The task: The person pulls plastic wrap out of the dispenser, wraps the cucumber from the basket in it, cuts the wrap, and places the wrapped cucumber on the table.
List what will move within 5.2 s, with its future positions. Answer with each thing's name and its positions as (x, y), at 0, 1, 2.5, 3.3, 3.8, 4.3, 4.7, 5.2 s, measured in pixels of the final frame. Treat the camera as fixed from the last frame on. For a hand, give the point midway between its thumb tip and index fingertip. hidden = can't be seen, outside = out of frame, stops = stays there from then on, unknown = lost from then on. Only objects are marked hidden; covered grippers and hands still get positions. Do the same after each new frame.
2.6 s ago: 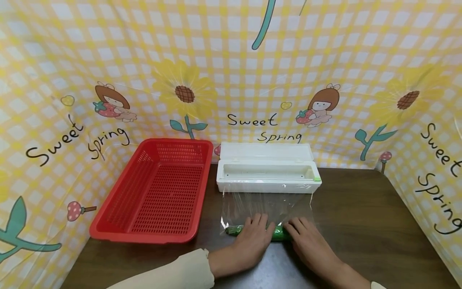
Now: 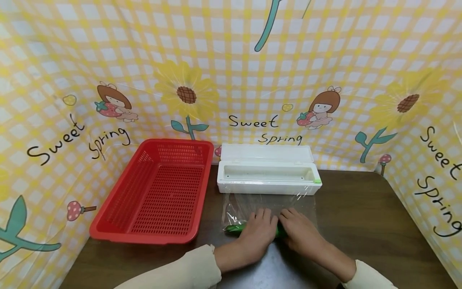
green cucumber: (271, 231) (272, 229) (272, 226) (273, 222) (272, 220) (271, 219) stops
left hand: (259, 226) (260, 224) (258, 223) (257, 219) (260, 217) (259, 217) stops
right hand: (274, 227) (270, 223) (270, 220) (271, 219) (269, 216) (272, 213) stops

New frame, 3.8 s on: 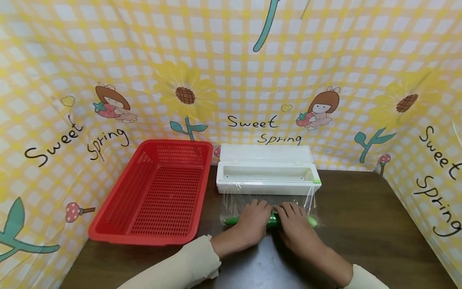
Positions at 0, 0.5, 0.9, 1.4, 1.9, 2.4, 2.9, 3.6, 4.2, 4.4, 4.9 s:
green cucumber: (271, 221) (271, 219) (272, 218) (272, 216) (272, 215) (272, 212) (273, 209) (272, 207) stops
left hand: (259, 218) (258, 217) (259, 214) (257, 214) (256, 212) (257, 211) (258, 207) stops
right hand: (269, 217) (272, 213) (270, 212) (270, 212) (269, 211) (273, 209) (273, 205) (275, 205) (276, 204) (276, 204) (290, 196)

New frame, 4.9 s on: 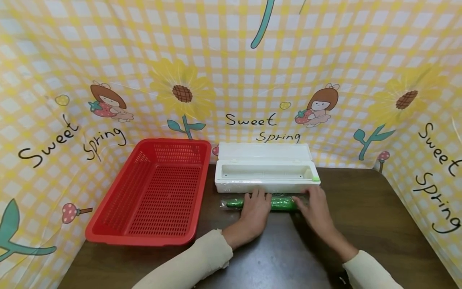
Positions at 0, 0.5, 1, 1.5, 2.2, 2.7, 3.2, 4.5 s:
clear plastic wrap sheet: (273, 196) (246, 195) stops
small green cutter slider: (315, 179) (315, 179) (315, 179) hidden hidden hidden (317, 178) (221, 177)
left hand: (256, 203) (257, 203) (270, 191) (309, 175) (313, 182) (313, 183) (307, 182) (226, 175)
right hand: (288, 194) (307, 179) (304, 177) (307, 177) (310, 178) (309, 179) (307, 178) (303, 178)

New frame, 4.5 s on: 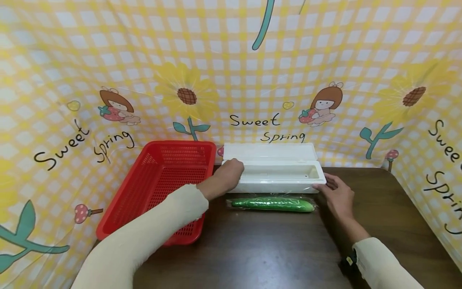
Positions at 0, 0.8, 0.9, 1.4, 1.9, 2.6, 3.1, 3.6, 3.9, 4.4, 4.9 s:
clear plastic wrap sheet: (273, 197) (273, 197) (273, 197) (273, 197) (273, 196) (273, 195) (273, 195) (273, 195) (274, 198) (275, 203) (276, 210)
left hand: (231, 176) (226, 175) (231, 175) (258, 186) (219, 183) (221, 185) (228, 187) (227, 185) (227, 186) (233, 200) (236, 215)
right hand: (309, 178) (309, 178) (309, 178) (314, 180) (310, 188) (303, 189) (303, 190) (303, 191) (305, 194) (306, 203) (306, 215)

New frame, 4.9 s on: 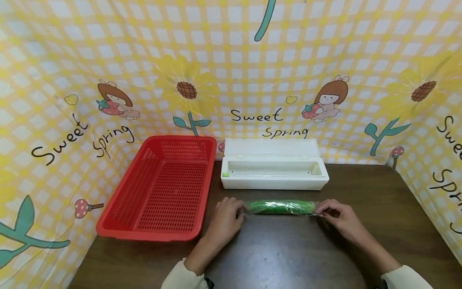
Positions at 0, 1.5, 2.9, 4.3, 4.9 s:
green cucumber: (277, 207) (276, 202) (274, 201) (272, 194) (275, 196)
clear plastic wrap sheet: (277, 207) (276, 204) (276, 201) (273, 194) (276, 196)
left hand: (237, 212) (253, 195) (273, 199) stops
right hand: (308, 212) (295, 200) (294, 196) (299, 200) (295, 201)

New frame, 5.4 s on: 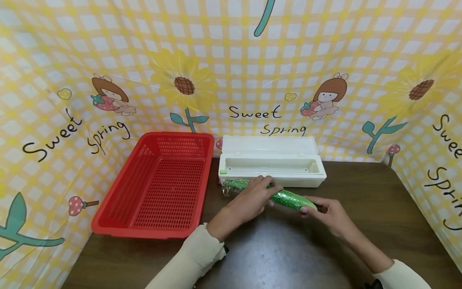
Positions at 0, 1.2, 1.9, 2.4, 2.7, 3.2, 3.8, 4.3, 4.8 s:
left hand: (271, 195) (271, 189) (243, 196) (242, 186) (253, 183) (240, 196) (248, 194) (254, 202) (246, 202)
right hand: (292, 203) (291, 200) (301, 197) (297, 203) (301, 195) (299, 196) (299, 197) (297, 197) (294, 199)

